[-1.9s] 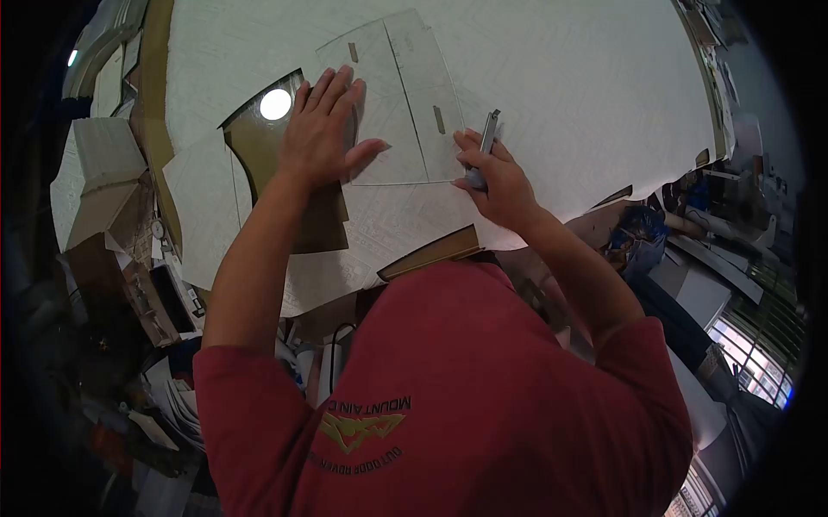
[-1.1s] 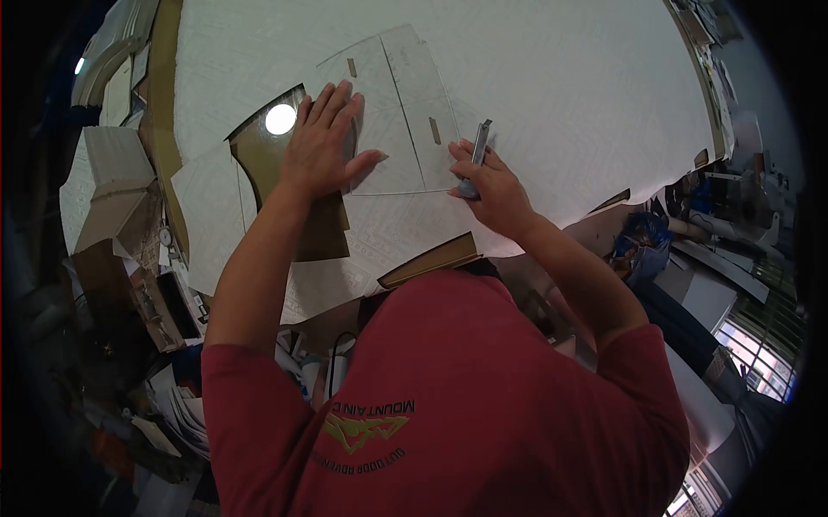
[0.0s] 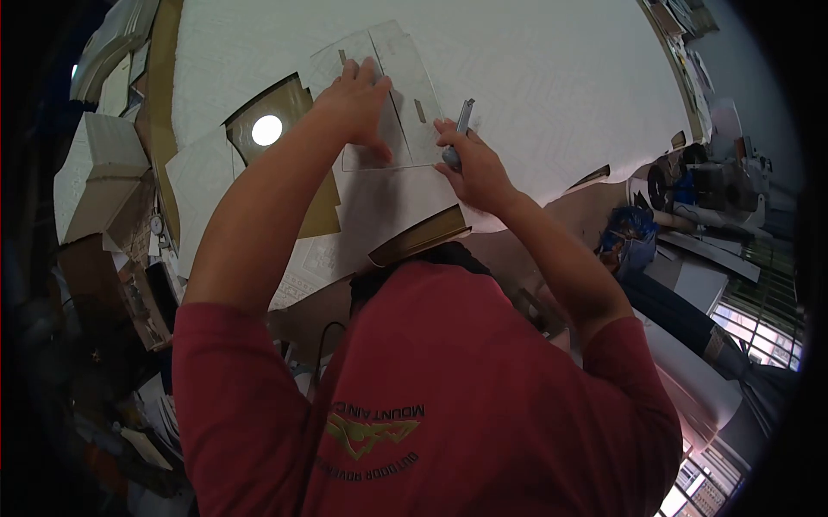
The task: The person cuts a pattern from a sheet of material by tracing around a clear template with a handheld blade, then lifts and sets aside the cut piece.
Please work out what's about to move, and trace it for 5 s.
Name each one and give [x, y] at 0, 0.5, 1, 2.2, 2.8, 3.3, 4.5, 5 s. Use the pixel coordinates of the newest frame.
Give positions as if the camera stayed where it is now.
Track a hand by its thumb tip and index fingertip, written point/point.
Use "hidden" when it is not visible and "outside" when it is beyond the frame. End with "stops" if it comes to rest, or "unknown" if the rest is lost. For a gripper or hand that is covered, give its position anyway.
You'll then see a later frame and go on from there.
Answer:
grey utility knife: [459, 132] [491, 161] [476, 156] [440, 185] [471, 172] [462, 164] [482, 125] [481, 130]
left hand: [385, 158]/[380, 87] [377, 156]/[388, 71] stops
right hand: [438, 167]/[442, 144] [481, 173]/[477, 158] [473, 162]/[468, 153] [431, 189]/[433, 178] [462, 169]/[470, 167] [453, 164]/[460, 161] [478, 133]/[477, 126] [478, 137]/[475, 129]

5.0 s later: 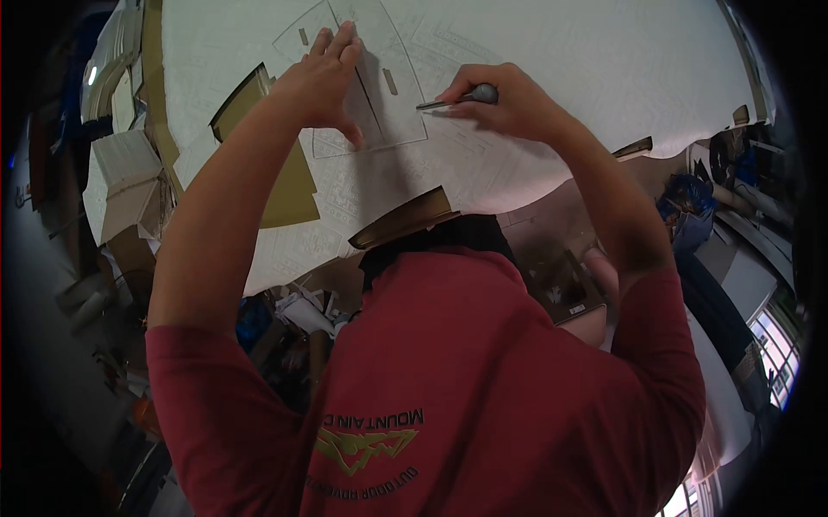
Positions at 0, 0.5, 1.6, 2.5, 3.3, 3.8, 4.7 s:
grey utility knife: [458, 100] [449, 114] outside outside outside outside [278, 17]
right hand: [453, 109]/[450, 99] [438, 110]/[448, 105] [378, 2]/outside outside outside outside [283, 24]/[279, 21]

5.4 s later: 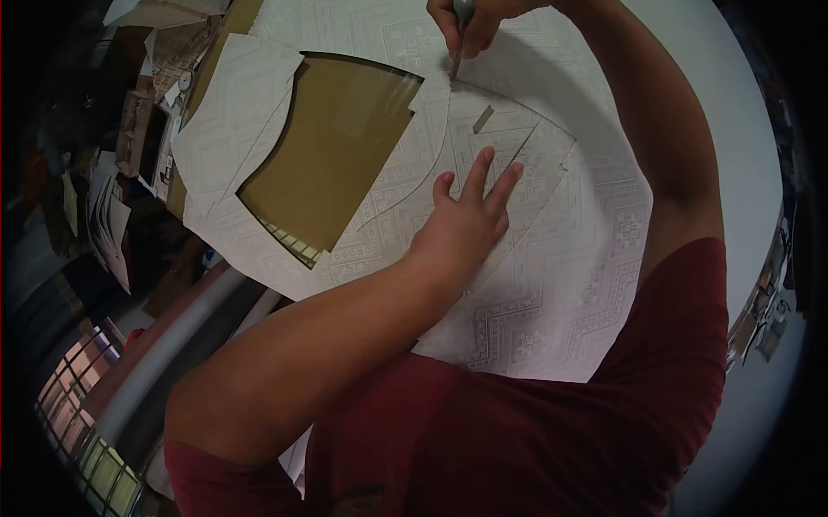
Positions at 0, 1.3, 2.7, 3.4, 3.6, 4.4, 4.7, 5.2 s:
clear plastic template: [485, 194] [485, 194] [550, 277] [553, 278] [554, 280] [537, 273] stops
grey utility knife: [461, 32] [349, 207] [539, 366] [540, 369] [538, 370] [554, 385] [550, 378] [548, 380]
white cut pattern piece: hidden hidden [440, 240] [240, 110] [231, 125] stops
left hand: [444, 231]/[497, 198] [489, 221]/[482, 195] [447, 246]/[415, 191] [208, 133]/[196, 102] [255, 169]/[243, 134] [510, 317]/[544, 288] [505, 311]/[542, 278] [505, 320]/[545, 283]
right hand: [497, 25]/[492, 18] [345, 230]/[338, 218] [508, 350]/[528, 351] [513, 351]/[539, 356] [513, 351]/[539, 357] [512, 384]/[544, 385] [509, 379]/[538, 378] [509, 375]/[538, 376]

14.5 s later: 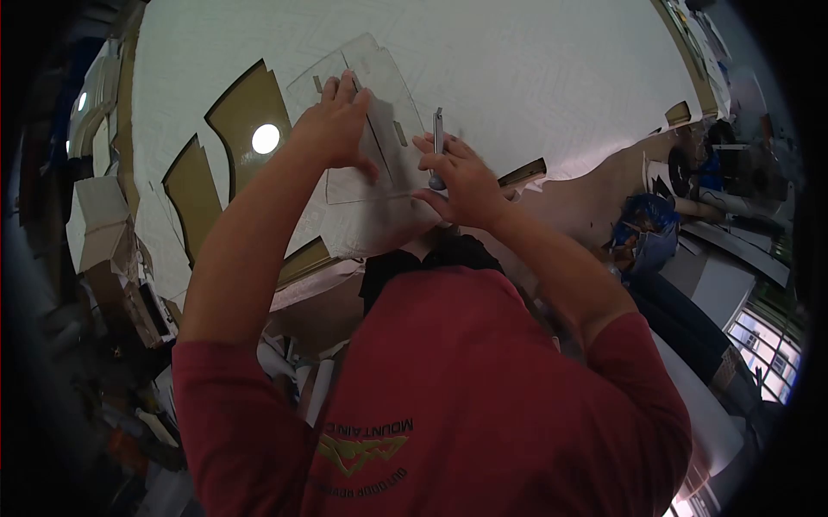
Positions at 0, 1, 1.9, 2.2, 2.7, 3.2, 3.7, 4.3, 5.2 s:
grey utility knife: [439, 147] [465, 174] [374, 200] [346, 218] [455, 203] [456, 210] [456, 180] [468, 145] [462, 151]
right hand: [421, 188]/[428, 169] [458, 182]/[456, 171] [374, 208]/[371, 203] [348, 220]/[341, 214] [444, 199]/[454, 194] [442, 203]/[451, 198] [447, 179]/[456, 171] [462, 153]/[459, 143] [457, 160]/[453, 154]

